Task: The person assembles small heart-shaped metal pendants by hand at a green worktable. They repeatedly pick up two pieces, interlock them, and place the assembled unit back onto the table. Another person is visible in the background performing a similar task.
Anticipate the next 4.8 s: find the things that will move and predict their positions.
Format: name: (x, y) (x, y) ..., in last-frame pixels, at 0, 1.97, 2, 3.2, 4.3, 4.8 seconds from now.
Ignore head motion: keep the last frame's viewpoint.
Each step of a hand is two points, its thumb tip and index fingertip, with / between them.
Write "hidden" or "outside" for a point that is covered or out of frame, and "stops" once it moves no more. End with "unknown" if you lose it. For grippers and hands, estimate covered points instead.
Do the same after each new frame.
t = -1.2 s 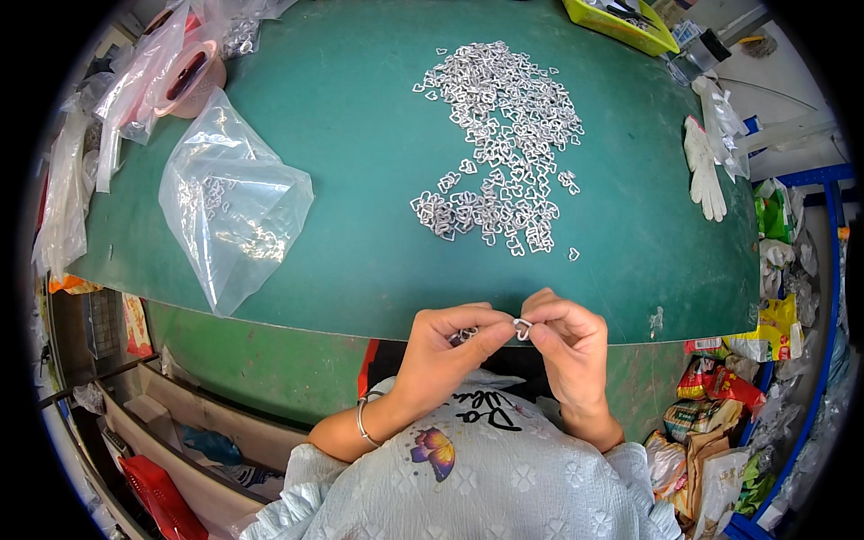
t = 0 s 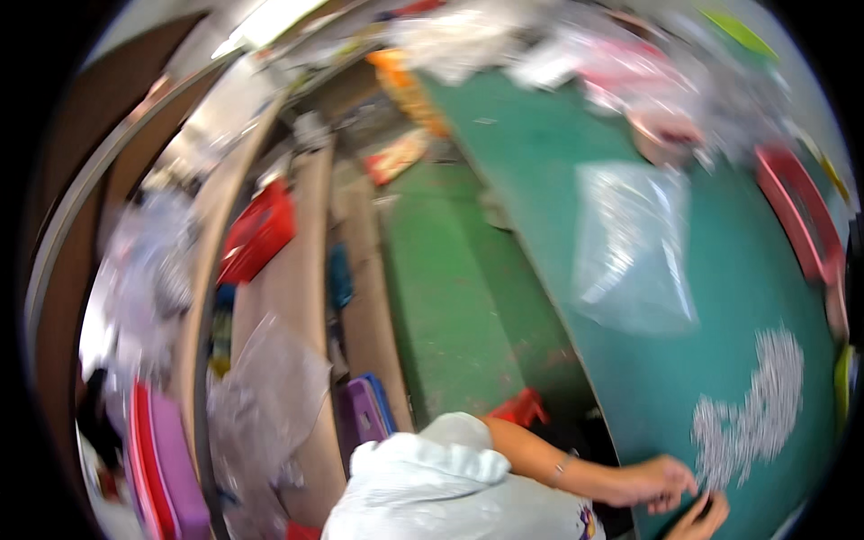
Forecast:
silver heart pendant: hidden hidden hidden (710, 476) (690, 487) (677, 493)
handful of silver heart pendants: hidden (655, 482) (653, 483) (647, 486) hidden (666, 465)
left hand: (687, 487)/(690, 494) (668, 508)/(678, 501) (667, 509)/(677, 502) (667, 478)/(665, 492) (689, 472)/(695, 465) (676, 473)/(683, 468)
right hand: (711, 494)/(715, 494) (672, 507)/(687, 505) (671, 508)/(686, 506) (706, 484)/(715, 479) (687, 510)/(681, 506) (677, 523)/(664, 519)

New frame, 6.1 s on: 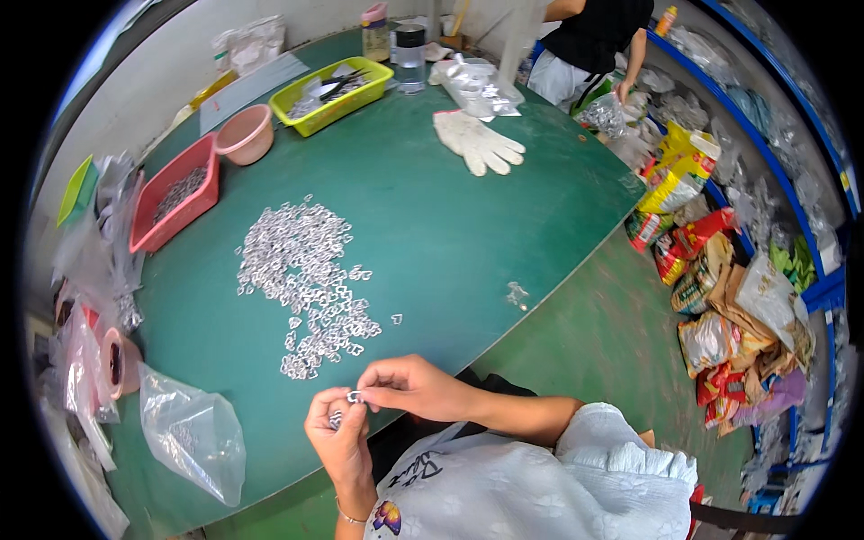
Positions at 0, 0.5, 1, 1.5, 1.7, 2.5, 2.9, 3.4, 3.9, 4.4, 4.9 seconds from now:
silver heart pendant: (354, 397) (362, 401) (377, 396) (362, 384) (356, 379) hidden hidden hidden hidden hidden hidden
silver heart pendant: hidden hidden hidden hidden hidden (364, 330) (354, 349) (355, 346) (358, 346) (361, 346) (378, 377)
handful of silver heart pendants: (335, 420) (339, 425) (347, 426) (355, 410) (354, 405) (351, 391) (336, 381) (340, 372) (341, 370) (339, 377) (354, 410)
left hand: (360, 402)/(346, 392) (373, 404)/(357, 391) (381, 410)/(366, 391) (368, 391)/(378, 381) (345, 383)/(363, 372) (336, 369)/(351, 364) (344, 358)/(353, 354) (353, 353)/(359, 346) (356, 350)/(362, 348) (356, 358)/(360, 354) (375, 390)/(377, 383)
right hand: (365, 395)/(363, 400) (371, 396)/(366, 399) (380, 396)/(376, 398) (383, 393)/(375, 384) (373, 356)/(361, 331) (373, 335)/(365, 326) (362, 346)/(355, 340) (358, 344)/(351, 335) (361, 344)/(356, 333) (365, 353)/(352, 336) (383, 384)/(369, 369)

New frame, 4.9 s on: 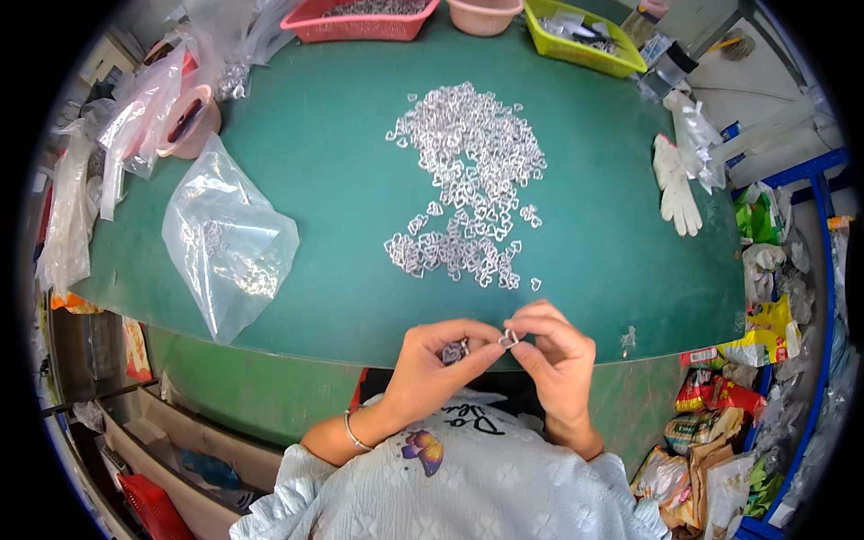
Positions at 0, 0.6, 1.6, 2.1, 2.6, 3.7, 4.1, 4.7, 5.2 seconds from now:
silver heart pendant: (508, 339) (495, 351) (501, 270) (502, 236) hidden hidden hidden (515, 284) (513, 350)
handful of silver heart pendants: (455, 351) (450, 354) (459, 311) hidden hidden hidden hidden (457, 306) (447, 363)
left hand: (496, 349)/(499, 341) (487, 352)/(495, 348) (500, 312)/(506, 312) (494, 229)/(503, 241) (492, 259)/(493, 272) (491, 268)/(501, 267) (488, 262)/(501, 264) (508, 299)/(512, 273) (499, 360)/(504, 334)
right hand: (506, 348)/(508, 326) (497, 360)/(497, 341) (503, 329)/(506, 306) (506, 249)/(510, 226) (498, 273)/(501, 254) (508, 261)/(512, 245) (506, 268)/(507, 247) (550, 279)/(531, 276) (517, 360)/(516, 352)

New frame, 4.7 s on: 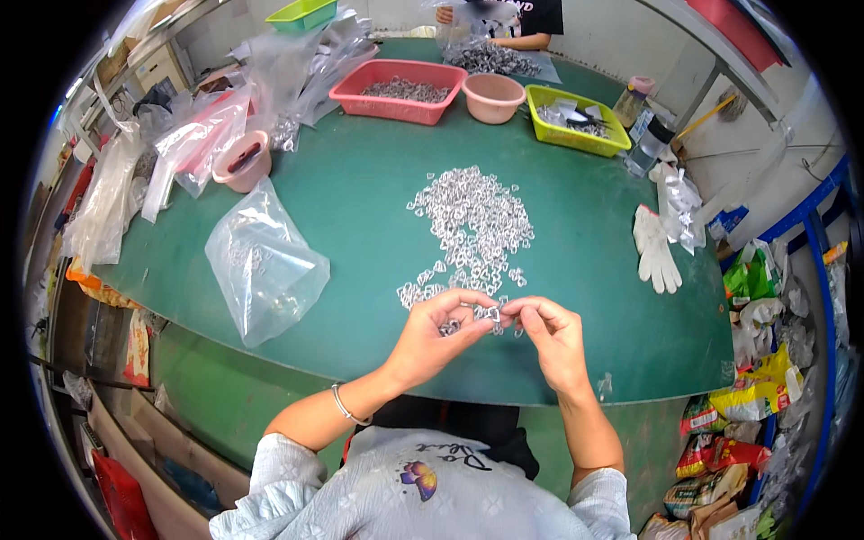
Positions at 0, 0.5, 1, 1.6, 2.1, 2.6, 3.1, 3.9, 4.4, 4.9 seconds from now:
silver heart pendant: (494, 313) (489, 361) (481, 365) hidden hidden hidden hidden hidden hidden hidden
silver heart pendant: hidden hidden hidden (499, 323) (484, 361) (488, 368) (492, 376) (486, 384) hidden hidden
handful of silver heart pendants: (450, 327) (437, 367) (451, 369) (447, 381) (442, 370) (445, 375) (449, 381) hidden hidden (446, 375)
left hand: (488, 324)/(493, 305) (478, 368)/(483, 347) (471, 357)/(485, 364) (461, 359)/(472, 361) (474, 366)/(479, 361) (474, 371)/(482, 375) (478, 379)/(486, 384) (480, 379)/(488, 393) (473, 363)/(486, 373) (475, 366)/(484, 367)
right hand: (521, 310)/(508, 309) (493, 369)/(492, 362) (491, 375)/(491, 363) (505, 327)/(507, 324) (495, 362)/(487, 364) (490, 377)/(493, 359) (489, 383)/(494, 369) (523, 351)/(532, 345) (522, 340)/(529, 330) (515, 345)/(516, 343)

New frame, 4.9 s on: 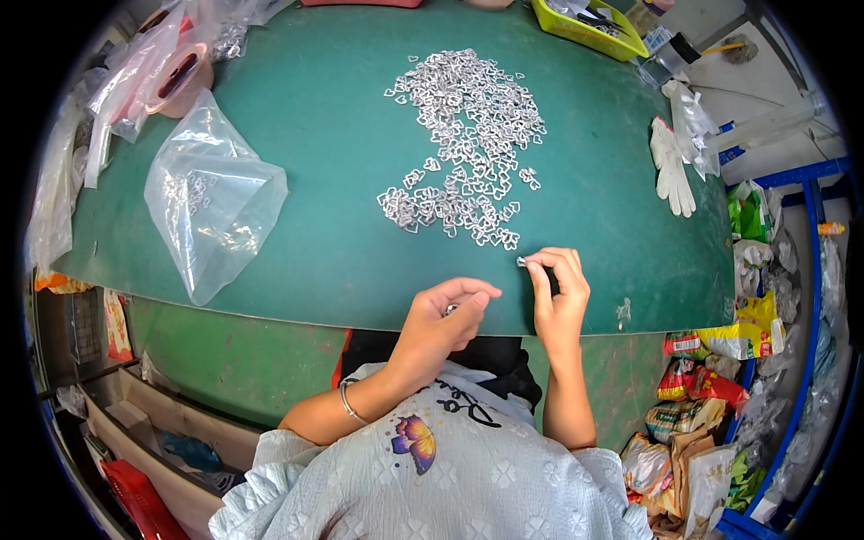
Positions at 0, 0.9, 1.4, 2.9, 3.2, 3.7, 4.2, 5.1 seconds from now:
silver heart pendant: (522, 262) (518, 323) (518, 335) (519, 337) (519, 328) (544, 260) stops
silver heart pendant: hidden hidden hidden hidden hidden hidden (497, 240) (504, 300)
handful of silver heart pendants: (450, 309) (457, 325) (462, 336) (451, 340) (452, 331) (439, 303) (432, 301) (450, 306)
left hand: (487, 297)/(496, 296) (500, 318)/(511, 335) (505, 338)/(514, 343) (501, 342)/(505, 340) (497, 328)/(511, 334) (479, 297)/(486, 292) (469, 293)/(477, 290) (495, 310)/(499, 296)
right hand: (530, 265)/(531, 262) (506, 335)/(515, 306) (516, 344)/(510, 314) (520, 338)/(518, 327) (523, 326)/(518, 320) (556, 260)/(561, 261) (497, 252)/(505, 233) (515, 301)/(508, 293)

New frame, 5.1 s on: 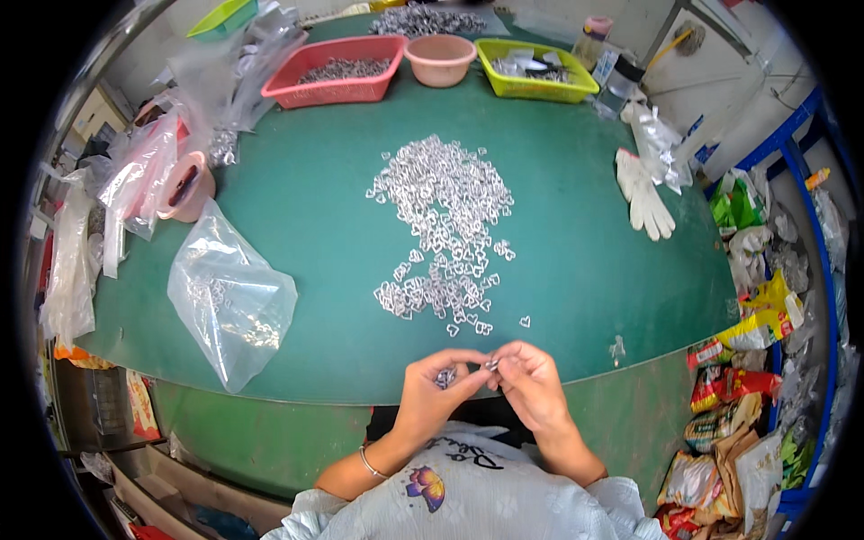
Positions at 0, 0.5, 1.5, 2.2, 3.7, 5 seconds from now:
silver heart pendant: (491, 364) (492, 369) (497, 354) (511, 338) (515, 388) (476, 350)
handful of silver heart pendants: (445, 377) (446, 385) (453, 363) (465, 356) (464, 396) hidden
left hand: (484, 374)/(487, 361) (484, 377)/(485, 366) (486, 359)/(490, 352) (494, 343)/(505, 342) (503, 390)/(509, 383) (472, 358)/(465, 355)
right hand: (502, 363)/(495, 357) (498, 365)/(493, 358) (499, 359)/(499, 349) (514, 346)/(510, 332) (523, 385)/(521, 374) (527, 334)/(534, 318)

